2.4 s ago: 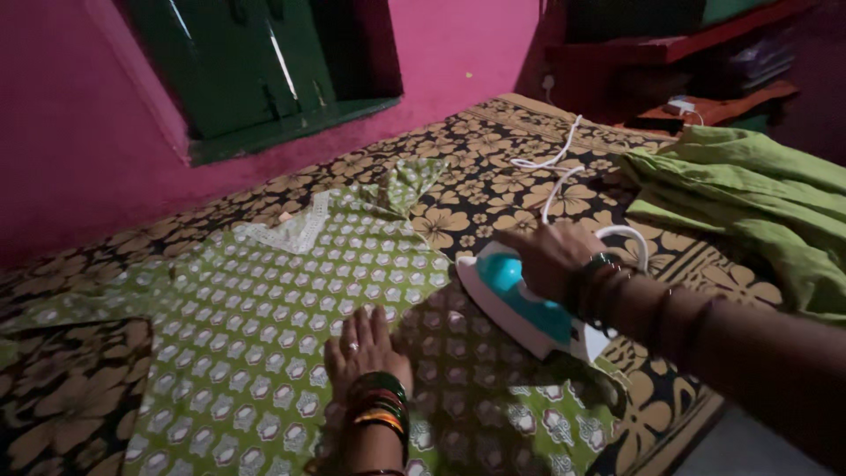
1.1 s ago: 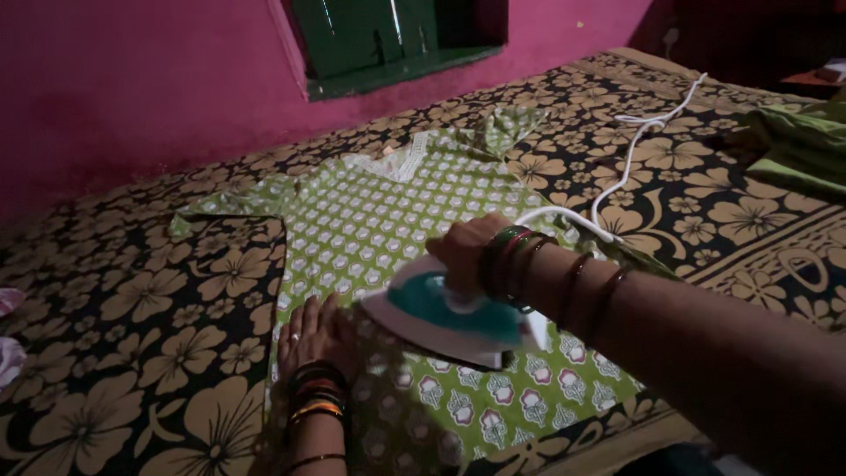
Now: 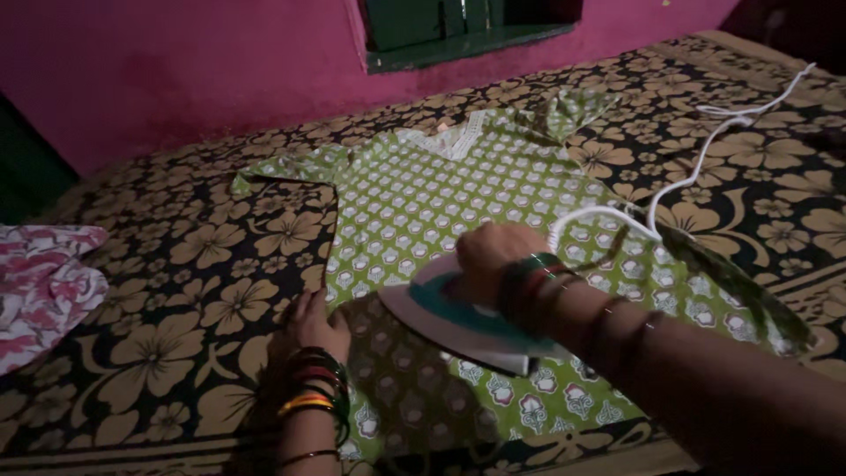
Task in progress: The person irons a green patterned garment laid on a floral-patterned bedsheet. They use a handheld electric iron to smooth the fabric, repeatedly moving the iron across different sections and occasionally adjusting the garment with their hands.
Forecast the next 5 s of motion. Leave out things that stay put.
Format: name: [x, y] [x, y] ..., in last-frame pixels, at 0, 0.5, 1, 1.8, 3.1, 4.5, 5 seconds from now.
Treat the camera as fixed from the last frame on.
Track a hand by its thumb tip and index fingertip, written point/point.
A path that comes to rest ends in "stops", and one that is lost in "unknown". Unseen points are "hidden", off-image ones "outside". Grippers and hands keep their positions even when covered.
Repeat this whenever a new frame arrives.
white and teal electric iron: [469, 315] [445, 343] [565, 328] [612, 326] [412, 363] [482, 328] [655, 300]
left hand: [338, 309]/[323, 289] [316, 321]/[319, 283] [399, 292]/[384, 269] [435, 286]/[419, 261] [298, 308]/[300, 279] [316, 324]/[322, 288] [476, 281]/[470, 258]
right hand: [444, 296]/[481, 277] [423, 339]/[440, 302] [545, 322]/[561, 291] [596, 311]/[602, 288] [386, 361]/[413, 325] [445, 311]/[480, 283] [623, 281]/[654, 252]

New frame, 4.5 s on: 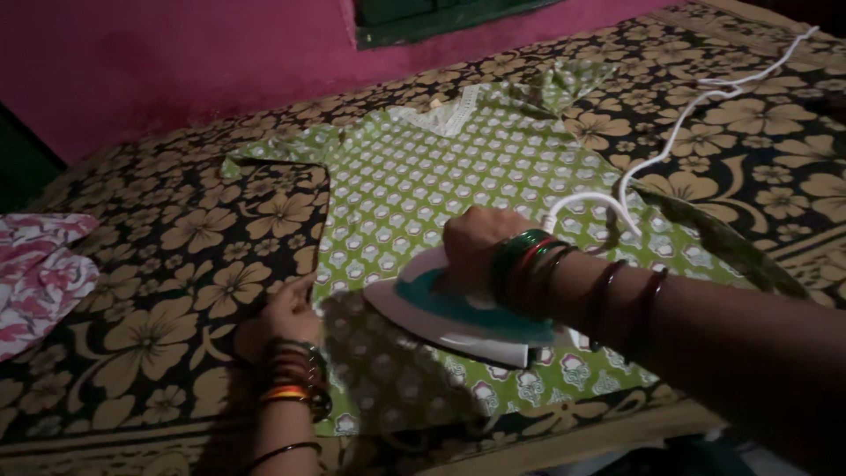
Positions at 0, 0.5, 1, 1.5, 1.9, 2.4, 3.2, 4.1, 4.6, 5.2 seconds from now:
white and teal electric iron: [469, 311] [649, 275] [738, 246] [681, 206] [653, 178] [647, 216] [580, 177] [518, 178] [504, 191] [477, 191]
left hand: [307, 313]/[312, 276] [467, 263]/[461, 240] [555, 244]/[530, 216] [520, 243]/[526, 193] [508, 247]/[505, 233] [501, 218]/[488, 189] [457, 225]/[454, 200] [409, 224]/[387, 192] [395, 240]/[390, 216] [376, 249]/[366, 218]
right hand: [431, 295]/[467, 265] [614, 257]/[647, 225] [695, 214]/[743, 190] [652, 176]/[692, 159] [620, 155]/[657, 137] [603, 189]/[642, 177] [549, 151]/[548, 131] [492, 144]/[493, 130] [474, 175]/[464, 155] [445, 160]/[465, 147]

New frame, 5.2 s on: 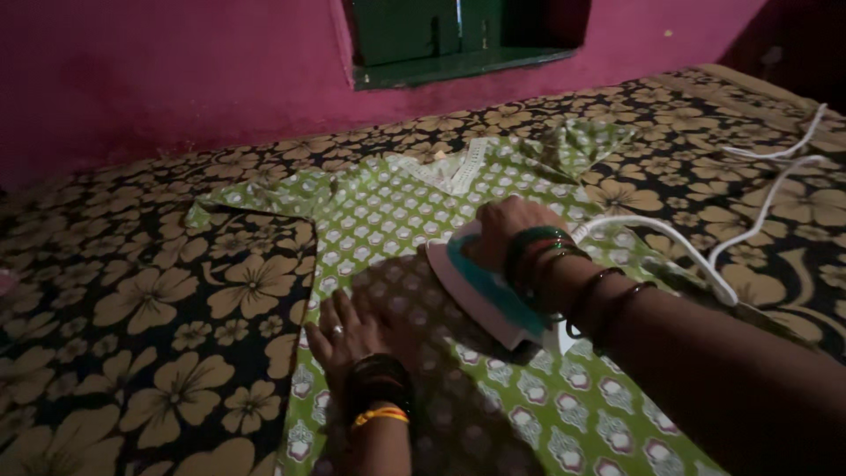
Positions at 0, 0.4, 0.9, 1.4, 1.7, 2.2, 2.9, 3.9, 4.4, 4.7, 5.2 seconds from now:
white and teal electric iron: [500, 291] [495, 289] [582, 320] [657, 324] [795, 315] [821, 257] [773, 254] stops
green patterned tunic: [430, 304] [430, 304] [430, 304] [430, 304] [430, 304] [430, 304] [430, 304] [469, 307] [533, 305] [524, 298] [522, 309]
left hand: [369, 339]/[358, 299] [368, 344]/[360, 298] [425, 327]/[405, 287] [611, 324]/[594, 276] [627, 327]/[612, 277] [736, 288]/[701, 246] [506, 298]/[467, 261] [327, 325]/[310, 323] [465, 306]/[464, 305] [465, 293]/[469, 306] [412, 294]/[400, 301]
right hand: [462, 250]/[484, 232] [457, 257]/[470, 235] [577, 266]/[606, 246] [684, 277]/[714, 257] [834, 240]/outside outside [627, 237]/[639, 229] [632, 274]/[631, 264] [493, 275]/[518, 294] [544, 317]/[537, 305] [552, 337]/[562, 324]

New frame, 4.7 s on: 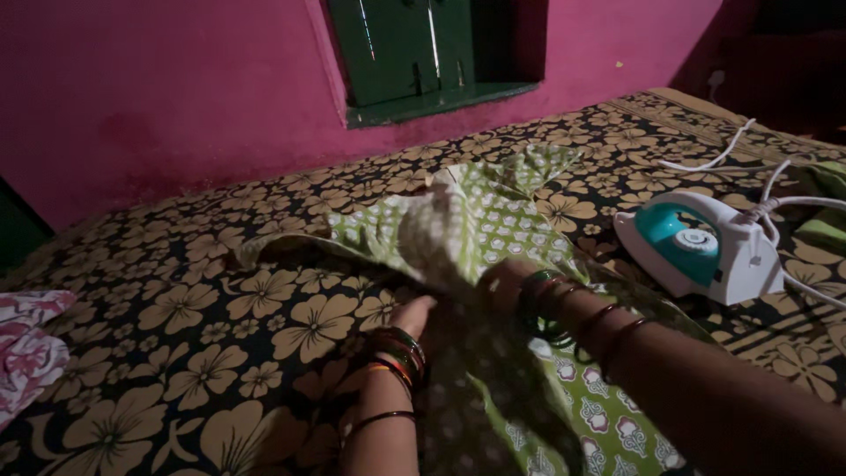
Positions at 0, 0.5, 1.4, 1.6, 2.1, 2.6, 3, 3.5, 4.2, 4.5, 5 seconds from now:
green patterned tunic: [482, 297] [483, 308] [483, 296] [414, 221] [421, 240] [431, 240] [459, 268] [462, 268] [411, 250] [419, 235] [425, 245]
left hand: [431, 296]/[437, 307] [388, 300]/[380, 308] [284, 314]/[287, 311] [296, 295]/[303, 293] [366, 284]/[380, 282] [297, 299]/[298, 295] [388, 359]/[383, 359] [411, 313]/[369, 312] [335, 259]/[304, 250] [382, 286]/[366, 280] [382, 345]/[394, 334]
right hand: [484, 305]/[481, 298] [488, 320]/[500, 311] [474, 233]/[486, 218] [450, 178]/[464, 158] [413, 262]/[424, 291] [479, 229]/[491, 247] [502, 297]/[488, 269] [479, 283]/[475, 255] [437, 219]/[441, 188] [429, 237]/[432, 224] [435, 291]/[458, 291]

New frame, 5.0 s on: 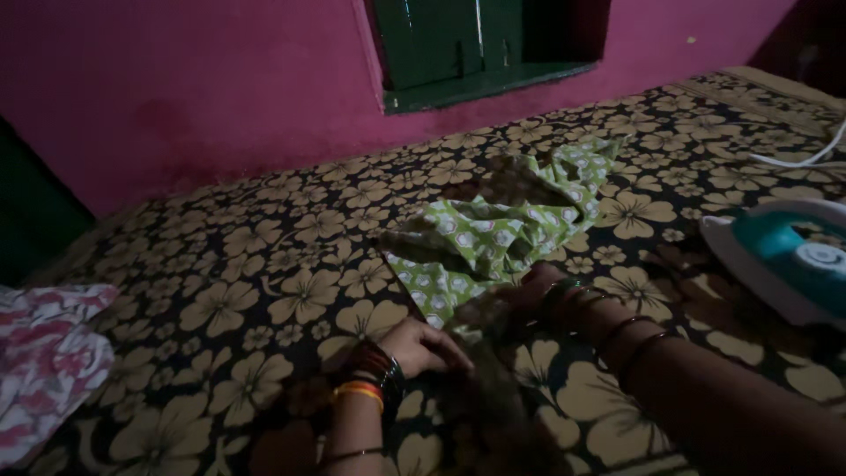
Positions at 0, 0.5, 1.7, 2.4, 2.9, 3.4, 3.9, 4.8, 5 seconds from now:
green patterned tunic: [489, 245] [482, 259] [493, 266] [482, 264] [482, 264] [480, 258] [487, 265] [483, 253] [483, 253]
left hand: [443, 357]/[456, 346] [462, 338]/[431, 337] [434, 305]/[391, 291] [425, 260]/[406, 241] [471, 301]/[416, 265] [488, 355]/[443, 333] [487, 391]/[456, 364] [474, 308]/[456, 276] [467, 285]/[451, 255]
right hand: [500, 298]/[524, 298] [527, 337]/[517, 332] [483, 287]/[478, 272] [458, 253]/[469, 217] [486, 291]/[494, 255] [551, 321]/[567, 303] [586, 354]/[595, 342] [486, 308]/[498, 271] [479, 286]/[499, 249]

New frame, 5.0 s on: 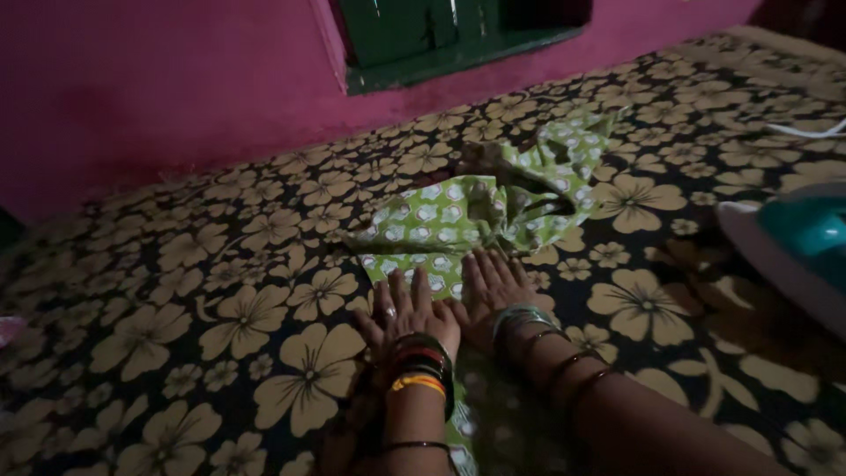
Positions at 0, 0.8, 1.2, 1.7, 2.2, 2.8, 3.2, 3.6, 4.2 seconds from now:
white and teal electric iron: [800, 245] [800, 245] [800, 245] [800, 245] [800, 245] [788, 253] [771, 272] [596, 327] [538, 328]
left hand: [434, 302]/[414, 265] [439, 306]/[417, 272] [461, 365]/[430, 323] [494, 429]/[462, 371] [593, 397]/[558, 339] [828, 282]/[791, 215] [713, 261]/[681, 214] [450, 306]/[439, 308] [422, 331]/[384, 305]
right hand: [449, 301]/[473, 253] [452, 309]/[477, 258] [481, 372]/[510, 307] [518, 436]/[542, 353] [628, 380]/[625, 340] [838, 222]/outside [830, 225]/outside [613, 310]/[632, 271] [527, 276]/[523, 240]

